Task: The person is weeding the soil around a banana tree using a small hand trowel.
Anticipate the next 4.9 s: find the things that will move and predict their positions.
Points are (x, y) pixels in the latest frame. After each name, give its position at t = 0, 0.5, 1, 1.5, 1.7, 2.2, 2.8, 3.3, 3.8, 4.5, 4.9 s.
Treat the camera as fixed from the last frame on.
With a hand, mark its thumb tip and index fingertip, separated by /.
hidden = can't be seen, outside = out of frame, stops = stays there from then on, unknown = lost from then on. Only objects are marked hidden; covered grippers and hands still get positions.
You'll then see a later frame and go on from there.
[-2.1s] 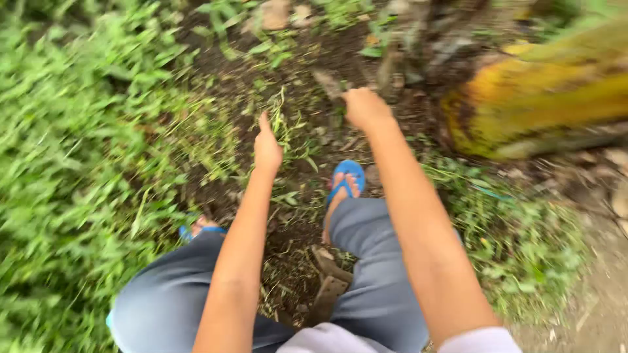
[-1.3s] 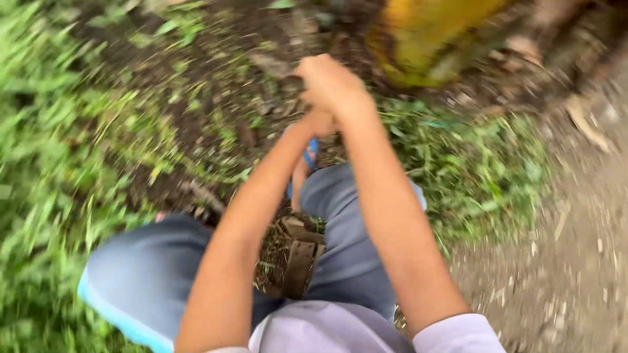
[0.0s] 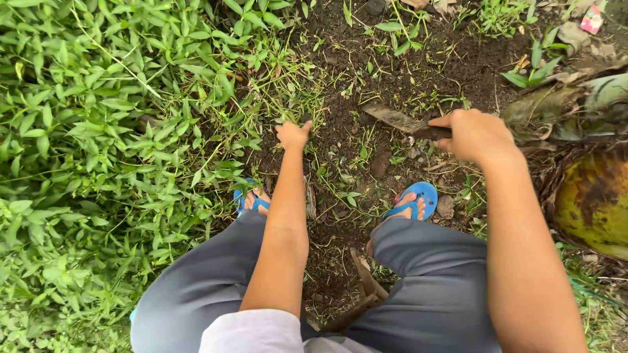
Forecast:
flat-bladed metal hand trowel: (405, 124) (401, 123) (399, 119) (397, 121) (396, 119) (395, 117) (392, 121) (391, 121) (403, 116) (455, 85) (459, 86)
handful of weeds with roots: (297, 114) (311, 121) (310, 95) (374, 145) (335, 110) (317, 128) (332, 145) (315, 150) (359, 133) (385, 118) (376, 132)
left hand: (311, 123)/(292, 127) (299, 108)/(303, 122) (332, 112)/(309, 83) (379, 139)/(372, 137) (349, 118)/(333, 102) (332, 133)/(321, 125) (326, 148)/(331, 136) (311, 152)/(311, 154) (366, 147)/(374, 118) (384, 144)/(395, 127) (373, 150)/(382, 141)
right hand: (438, 147)/(431, 125) (431, 147)/(424, 125) (429, 147)/(423, 122) (426, 146)/(417, 123) (425, 146)/(418, 122) (424, 145)/(417, 120) (419, 145)/(413, 121) (416, 144)/(412, 120) (428, 142)/(425, 113) (475, 127)/(481, 99) (479, 127)/(485, 98)

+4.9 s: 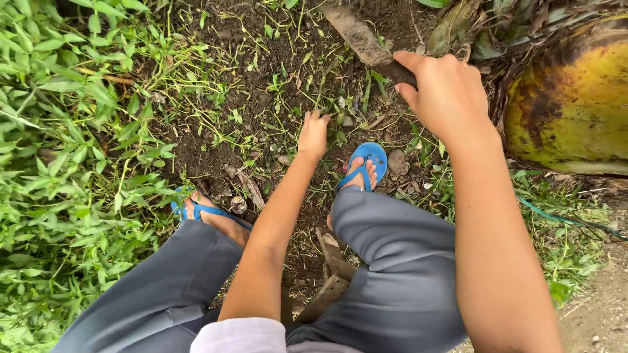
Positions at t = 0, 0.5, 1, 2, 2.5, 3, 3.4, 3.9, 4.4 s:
flat-bladed metal hand trowel: (369, 48) (379, 43) (393, 47) (415, 37) (418, 50) stops
handful of weeds with roots: (320, 110) (358, 68) (351, 69) (348, 77) (332, 72) (353, 44) (344, 42) (331, 92) (339, 107)
left hand: (321, 130)/(328, 118) (366, 85)/(367, 60) (356, 83)/(359, 79) (348, 88)/(349, 85) (329, 71)/(329, 59) (351, 42)/(356, 23) (336, 44)/(337, 40) (326, 94)/(332, 94) (344, 121)/(331, 105)
right hand: (402, 90)/(401, 56) (411, 89)/(412, 52) (423, 102)/(426, 68) (434, 96)/(446, 65) (433, 102)/(444, 72) (433, 101)/(443, 79) (433, 102)/(444, 77) (430, 103)/(440, 83) (425, 103)/(438, 86)

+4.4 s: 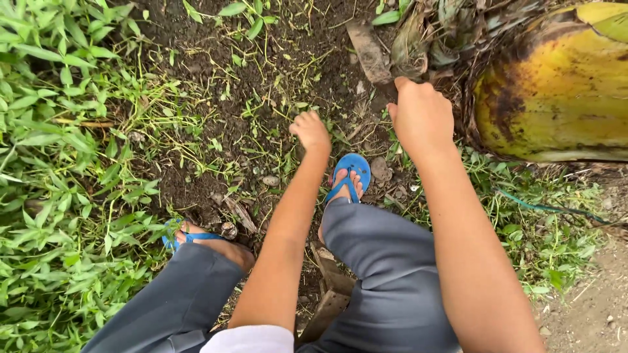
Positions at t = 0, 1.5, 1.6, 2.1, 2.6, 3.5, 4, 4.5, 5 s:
flat-bladed metal hand trowel: (373, 59) (372, 63) (369, 65) (370, 66) (370, 67) (367, 69) (366, 64) (361, 66) (361, 62)
handful of weeds with roots: (316, 120) (307, 84) (304, 77) (299, 81) (255, 141) (308, 115) (270, 107) (276, 98) (280, 90)
left hand: (323, 133)/(308, 118) (298, 83)/(296, 72) (297, 81)/(295, 72) (298, 90)/(304, 80) (252, 155)/(253, 146) (300, 120)/(298, 122) (265, 111)/(261, 114) (273, 108)/(266, 100) (281, 99)/(278, 97)
right hand: (390, 111)/(401, 94) (392, 117)/(401, 95) (391, 117)/(399, 93) (390, 119)/(400, 99) (383, 117)/(395, 103) (384, 112)/(391, 104) (375, 109)/(388, 97) stops

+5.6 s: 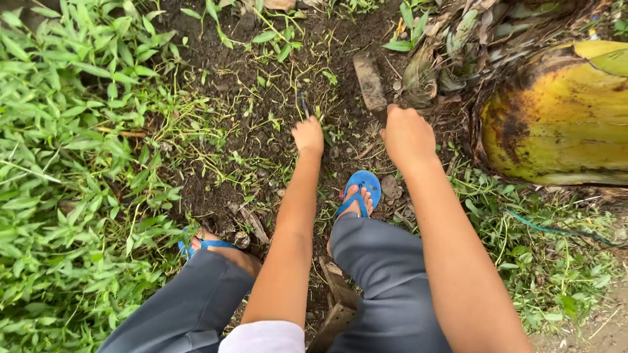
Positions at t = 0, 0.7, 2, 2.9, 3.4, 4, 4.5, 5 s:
flat-bladed metal hand trowel: (372, 87) (372, 88) hidden hidden (314, 101) (233, 129) (230, 130) (235, 128)
handful of weeds with roots: (314, 120) (325, 122) (331, 124) hidden hidden hidden hidden hidden
left hand: (311, 125)/(309, 121) (319, 132)/(321, 117) (327, 137)/(322, 115) (525, 199)/(548, 179) (221, 135)/(222, 118) (205, 124)/(199, 117) (216, 120)/(213, 109) (209, 120)/(207, 110)
right hand: (384, 132)/(394, 119) (384, 136)/(395, 120) (396, 175)/(406, 157) (409, 159)/(417, 138) (328, 125)/(339, 108) (258, 146)/(259, 125) (253, 151)/(265, 131) (255, 151)/(266, 129)

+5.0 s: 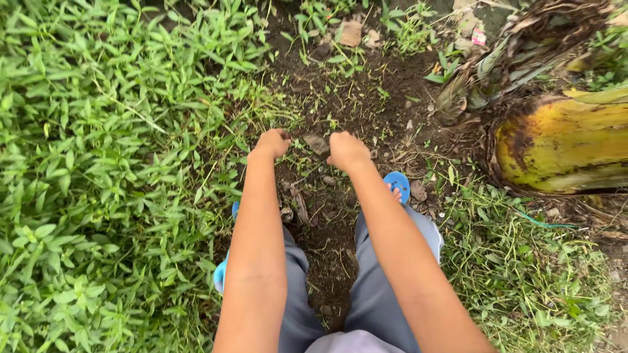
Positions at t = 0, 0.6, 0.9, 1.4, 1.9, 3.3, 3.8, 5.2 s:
flat-bladed metal hand trowel: (318, 145) (316, 148) (317, 152) (316, 150) (315, 151) (355, 146) (356, 168) (326, 132)
left hand: (290, 142)/(287, 136) (288, 143)/(284, 136) (287, 146)/(284, 139) (290, 147)/(286, 140) (288, 147)/(283, 139) (262, 149)/(259, 144) (266, 146)/(264, 140) (266, 157)/(263, 154)
right hand: (329, 163)/(339, 150) (334, 164)/(335, 156) (335, 166)/(334, 156) (336, 164)/(333, 155) (335, 164)/(333, 156) (371, 162)/(373, 157) (392, 185)/(375, 170) (347, 163)/(341, 142)

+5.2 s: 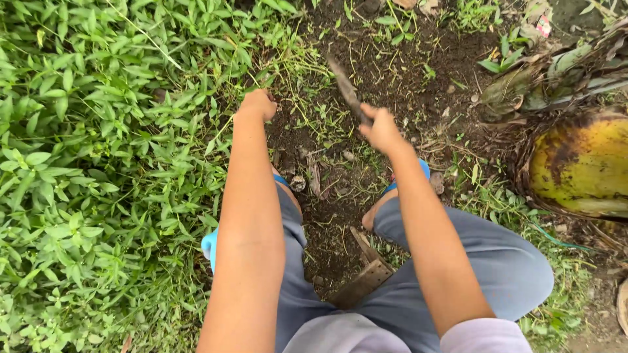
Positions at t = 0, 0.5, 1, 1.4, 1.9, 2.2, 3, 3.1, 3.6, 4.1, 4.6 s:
flat-bladed metal hand trowel: (347, 91) (357, 122) (353, 120) (392, 91) (391, 89) (391, 90) (388, 91) (386, 89) (387, 90) (388, 90) (384, 95)
clump of leafy green weeds: hidden hidden (285, 70) (300, 73) (298, 86) (289, 88) (275, 70) (273, 70) (268, 72) (269, 68) (266, 91)
left hand: (274, 106)/(271, 102) (275, 108)/(274, 101) (302, 111)/(299, 107) (315, 97)/(307, 84) (307, 96)/(305, 96) (283, 94)/(283, 92) (277, 82)/(279, 53) (283, 89)/(276, 51) (274, 67)/(271, 59) (272, 67)/(267, 61) (275, 106)/(276, 100)
right hand: (363, 129)/(360, 105) (384, 155)/(375, 134) (383, 150)/(377, 129) (412, 120)/(409, 104) (416, 114)/(413, 99) (411, 115)/(409, 99) (409, 115)/(408, 102) (408, 113)/(407, 98) (411, 115)/(409, 101) (410, 115)/(409, 101) (401, 120)/(402, 105)

